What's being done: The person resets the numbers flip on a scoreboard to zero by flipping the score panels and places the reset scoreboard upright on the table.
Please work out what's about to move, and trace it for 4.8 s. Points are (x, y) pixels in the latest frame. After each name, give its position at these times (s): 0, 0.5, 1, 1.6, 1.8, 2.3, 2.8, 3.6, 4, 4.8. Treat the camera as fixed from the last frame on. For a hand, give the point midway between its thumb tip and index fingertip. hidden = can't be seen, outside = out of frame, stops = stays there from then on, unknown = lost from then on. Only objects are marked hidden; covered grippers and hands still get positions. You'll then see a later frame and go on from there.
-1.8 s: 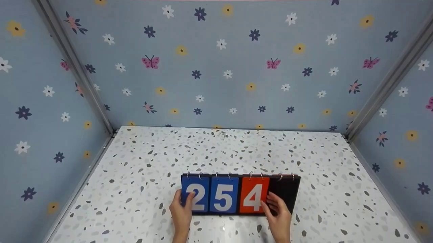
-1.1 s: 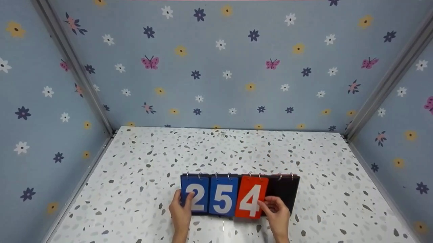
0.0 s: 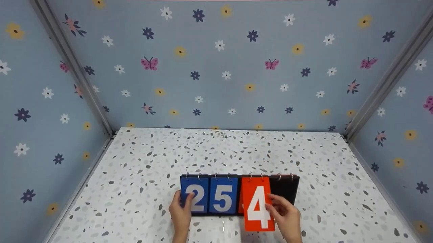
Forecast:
red number card 4 (3 on the back): (258, 205) (259, 201) (262, 189) (260, 162) (259, 157) (256, 155) (255, 161) hidden hidden hidden
right hand: (262, 195) (265, 194) (267, 186) (266, 161) (264, 154) (260, 148) (260, 152) (267, 175) (265, 189) (256, 197)

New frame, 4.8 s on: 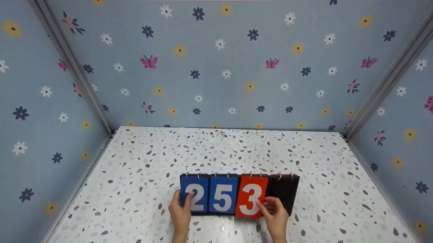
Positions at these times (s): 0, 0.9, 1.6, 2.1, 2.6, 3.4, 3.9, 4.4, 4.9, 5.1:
red number card 3 (2 on the back): (252, 197) (256, 201) (258, 204) (261, 198) (259, 177) (256, 154) (253, 155) (254, 158) hidden hidden
right hand: (256, 197) (261, 199) (263, 196) (266, 193) (270, 176) (261, 149) (257, 150) (259, 152) (264, 159) (267, 169)

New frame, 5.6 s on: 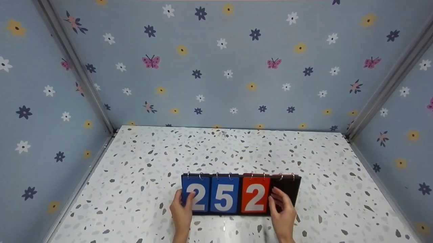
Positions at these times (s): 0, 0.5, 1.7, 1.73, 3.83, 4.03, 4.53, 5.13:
red number card 2 (1 on the back): (255, 195) (255, 195) (254, 200) (254, 200) hidden (263, 163) (259, 154) (256, 156)
right hand: (267, 189) (262, 196) (258, 197) (259, 197) unknown

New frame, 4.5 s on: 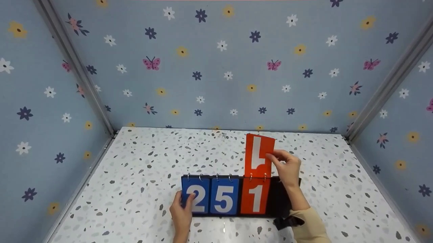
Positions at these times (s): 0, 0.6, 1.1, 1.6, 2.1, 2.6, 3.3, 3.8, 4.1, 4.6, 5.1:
red number card 1 (0 on the back): (254, 196) (254, 196) (254, 196) (254, 196) (254, 196) (253, 200) (258, 205) (262, 197) (265, 188) (262, 163) (257, 154)
right hand: (264, 150) (261, 148) (265, 158) (268, 179) (264, 193) (258, 197) (262, 198) (267, 195) (270, 185) (268, 160) (261, 149)

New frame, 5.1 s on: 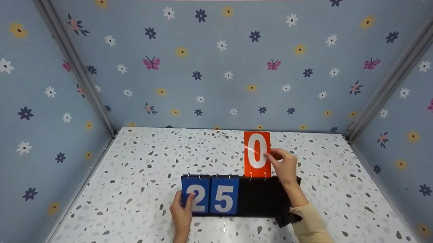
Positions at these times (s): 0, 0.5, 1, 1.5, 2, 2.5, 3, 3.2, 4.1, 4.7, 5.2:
blue number card 5 (4 on the back): (224, 196) (224, 196) (224, 196) (224, 196) (224, 196) (224, 196) (225, 198) (226, 198) (225, 205) (228, 199) (225, 177)
left hand: (187, 189) (187, 188) (186, 187) (189, 189) (208, 193) (211, 193) (211, 193) (211, 193) (212, 195) (210, 191) (209, 173)
right hand: (261, 149) (261, 151) (270, 160) (289, 176) (287, 188) (283, 189) stops

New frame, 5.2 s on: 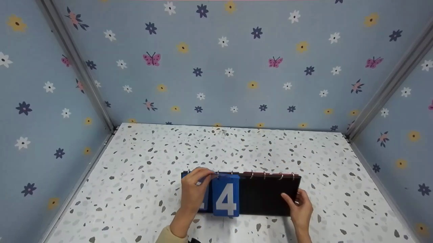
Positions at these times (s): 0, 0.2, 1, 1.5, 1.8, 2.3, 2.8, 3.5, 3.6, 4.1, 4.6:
blue number card 5 (4 on the back): (225, 174) (228, 164) (225, 150) hidden hidden hidden hidden hidden hidden hidden hidden
left hand: (209, 170) (211, 161) (212, 145) (206, 150) (205, 160) (208, 182) (212, 191) (213, 192) (212, 193) (210, 192) (210, 190)

